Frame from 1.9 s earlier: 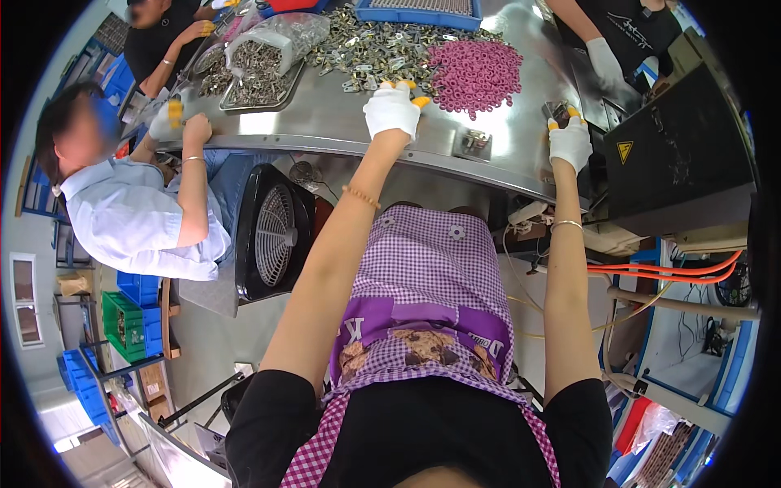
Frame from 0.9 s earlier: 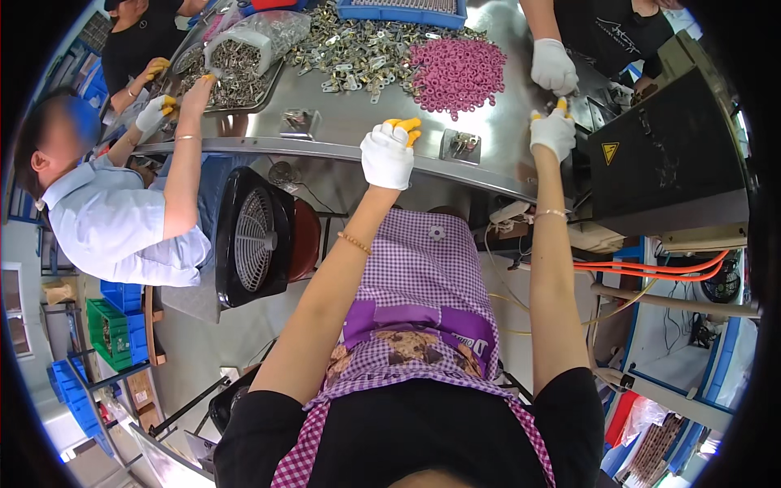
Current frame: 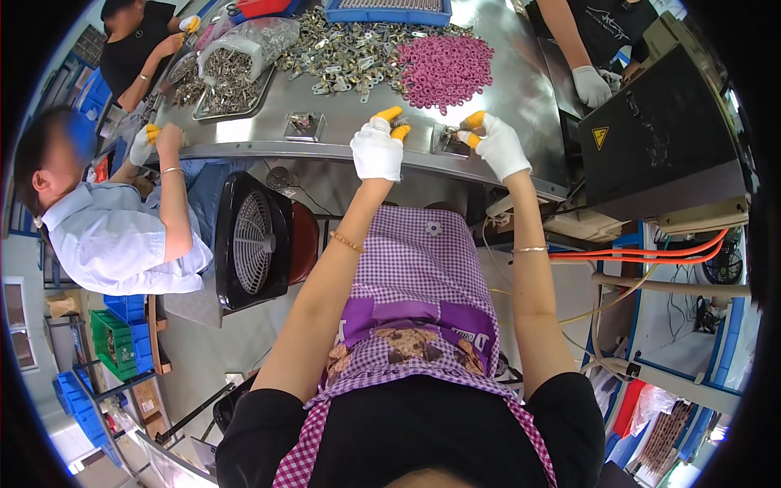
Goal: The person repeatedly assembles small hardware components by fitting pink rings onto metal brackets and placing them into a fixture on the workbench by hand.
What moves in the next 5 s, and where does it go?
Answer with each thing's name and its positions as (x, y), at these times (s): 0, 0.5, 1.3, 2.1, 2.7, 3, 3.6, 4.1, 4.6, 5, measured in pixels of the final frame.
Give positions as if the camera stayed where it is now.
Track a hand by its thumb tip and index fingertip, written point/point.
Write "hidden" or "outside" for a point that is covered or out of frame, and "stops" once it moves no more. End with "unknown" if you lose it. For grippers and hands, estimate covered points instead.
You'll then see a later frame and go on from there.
square metal fixture block: (451, 140) (451, 140) (499, 129) (541, 106) hidden hidden hidden hidden hidden hidden
square metal fixture block: (304, 126) (304, 126) (304, 126) (435, 138) (444, 140) (444, 140) (444, 140) (476, 134) (527, 105) (527, 105)
square metal fixture block: hidden hidden hidden (255, 127) (255, 127) (255, 127) (255, 127) (255, 127) (339, 128) (443, 140)
left hand: (405, 129)/(397, 119) (446, 131)/(435, 126) (380, 125)/(371, 87) (422, 132)/(415, 100) (363, 95)/(357, 96) (407, 111)/(404, 112) (435, 133)/(424, 127) (323, 90)/(291, 85) (314, 113)/(307, 115) (362, 91)/(351, 85)
right hand: (463, 135)/(464, 126) (458, 142)/(461, 127) (496, 137)/(507, 124) (530, 112)/(547, 105) (470, 107)/(474, 100) (452, 137)/(452, 128) (449, 142)/(452, 125) (485, 146)/(491, 123) (525, 112)/(540, 106) (524, 112)/(540, 107)

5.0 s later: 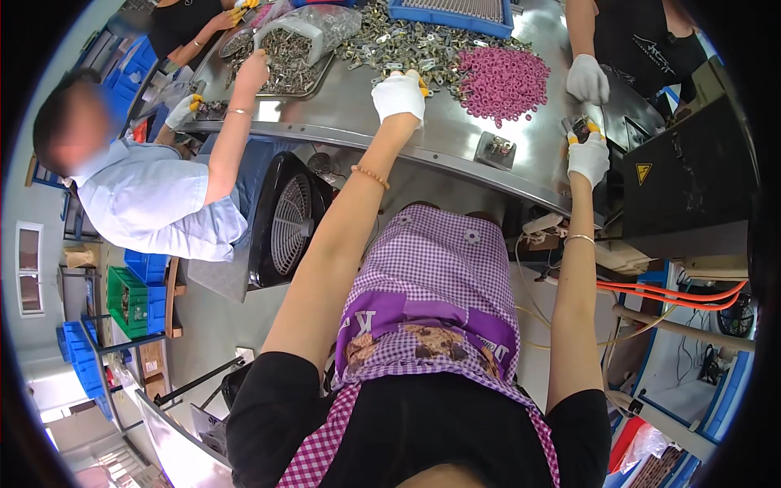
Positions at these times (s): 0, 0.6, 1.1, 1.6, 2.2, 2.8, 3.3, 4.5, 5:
square metal fixture block: (495, 150) (495, 150) (495, 150) (495, 150) (495, 150) (576, 128) (581, 127) hidden hidden
square metal fixture block: hidden hidden hidden hidden hidden (315, 111) (362, 117) (494, 149) (494, 149)
left hand: (422, 90)/(411, 83) (441, 127)/(432, 123) (441, 126)/(433, 119) (457, 121)/(454, 115) (486, 137)/(481, 123) (429, 95)/(418, 86) (329, 89)/(331, 86) (442, 135)/(434, 126) (488, 132)/(482, 126)
right hand: (575, 135)/(590, 132) (574, 131)/(592, 123) (529, 125)/(536, 121) (504, 147)/(504, 140) (499, 166)/(504, 145) (576, 136)/(589, 132) (574, 134)/(589, 129) (516, 135)/(518, 126) (500, 151)/(501, 139)

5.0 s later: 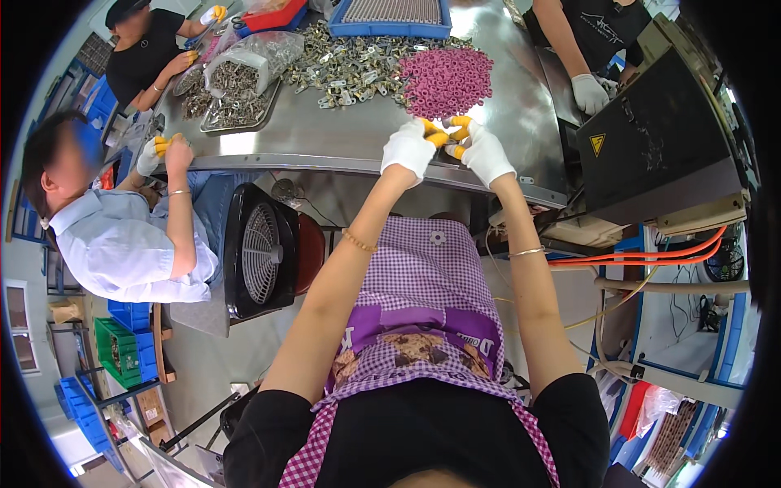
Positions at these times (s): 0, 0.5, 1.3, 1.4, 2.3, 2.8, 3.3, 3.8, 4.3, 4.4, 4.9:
square metal fixture block: (448, 150) (464, 148) (530, 114) (530, 112) hidden hidden hidden hidden hidden hidden hidden
square metal fixture block: hidden hidden (328, 134) (328, 134) (328, 134) (328, 134) (328, 134) (333, 137) (451, 150) stops
left hand: (437, 135)/(431, 130) (414, 130)/(403, 116) (405, 138)/(396, 132) (411, 144)/(403, 137) (443, 155)/(436, 158) (442, 146)/(440, 142) (434, 142)/(430, 139) (305, 110)/(303, 105) (404, 131)/(398, 126) (399, 148)/(390, 142) (410, 147)/(403, 132)
right hand: (452, 151)/(451, 139) (473, 162)/(477, 141) (526, 121)/(539, 115) (525, 122)/(539, 116) (491, 126)/(490, 118) (489, 140)/(499, 139) (489, 140)/(498, 140) (486, 146)/(492, 142) (487, 147)/(493, 144) (490, 158)/(492, 155) (459, 147)/(462, 138)

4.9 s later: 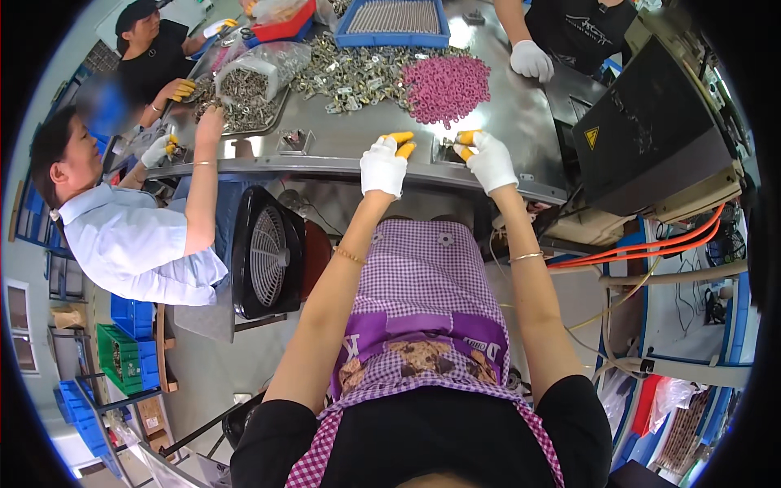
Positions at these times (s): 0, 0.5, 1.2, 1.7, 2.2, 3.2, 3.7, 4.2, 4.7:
square metal fixture block: (448, 150) (448, 150) (448, 150) (448, 150) (483, 145) (518, 112) hidden hidden hidden
square metal fixture block: (293, 142) (293, 142) (293, 142) (293, 142) (293, 142) (293, 142) (321, 145) (446, 147) (446, 147)
square metal fixture block: hidden hidden hidden hidden hidden (263, 144) (293, 145) (410, 144) (410, 144)
left hand: (411, 149)/(404, 135) (438, 171)/(434, 148) (432, 161)/(429, 145) (443, 137)/(437, 135) (452, 148)/(439, 143) (240, 136)/(232, 143) (270, 130)/(264, 136) (362, 117)/(341, 105) (348, 106)/(344, 108)
right hand: (458, 147)/(460, 140) (461, 151)/(459, 142) (458, 153)/(455, 141) (454, 149)/(457, 137) (481, 154)/(485, 133) (510, 119)/(526, 113) (450, 128)/(457, 122) (463, 130)/(465, 125) (488, 131)/(493, 129)

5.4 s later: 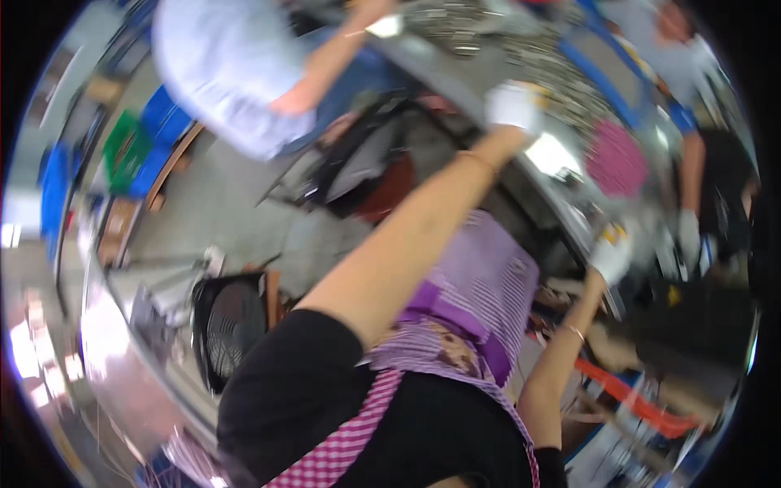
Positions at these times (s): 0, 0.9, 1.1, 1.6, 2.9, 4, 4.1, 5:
square metal fixture block: (588, 209) (588, 209) (588, 209) (588, 209) (603, 225) (670, 243) (670, 243) hidden
left hand: (534, 108)/(529, 106) (572, 195)/(571, 173) (565, 219)/(563, 193) (583, 190)/(577, 180) (576, 168)/(573, 155) (565, 134)/(561, 128) (564, 148)/(560, 138) (584, 188)/(581, 181)
right hand: (614, 231)/(619, 226) (586, 211)/(589, 201) (585, 210)/(588, 199) (583, 209)/(590, 198) (588, 230)/(603, 218) (618, 212)/(624, 207) (601, 197)/(605, 193) (589, 211)/(592, 204)

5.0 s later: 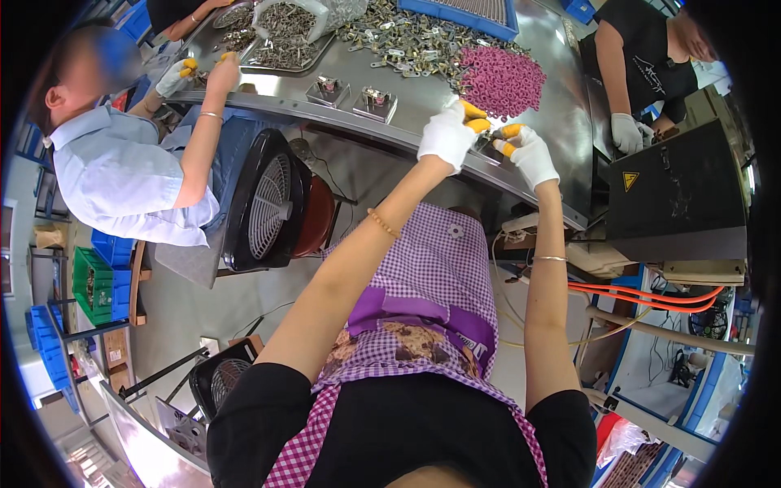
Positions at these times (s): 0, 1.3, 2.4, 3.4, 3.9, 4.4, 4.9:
square metal fixture block: (489, 146) (564, 128) hidden hidden hidden hidden hidden
square metal fixture block: (375, 105) (448, 130) (482, 142) stops
left hand: (478, 126)/(474, 121) (440, 108)/(421, 101) (203, 395)/(184, 400) (214, 398)/(199, 406) (214, 398)/(196, 406) (231, 280)/(210, 263) (388, 79)/(387, 67)
right hand: (497, 144)/(499, 136) (557, 130)/(573, 130) (528, 118)/(545, 131) (539, 124)/(553, 144) (540, 128)/(554, 131) (518, 136)/(520, 124) (512, 147)/(514, 143)

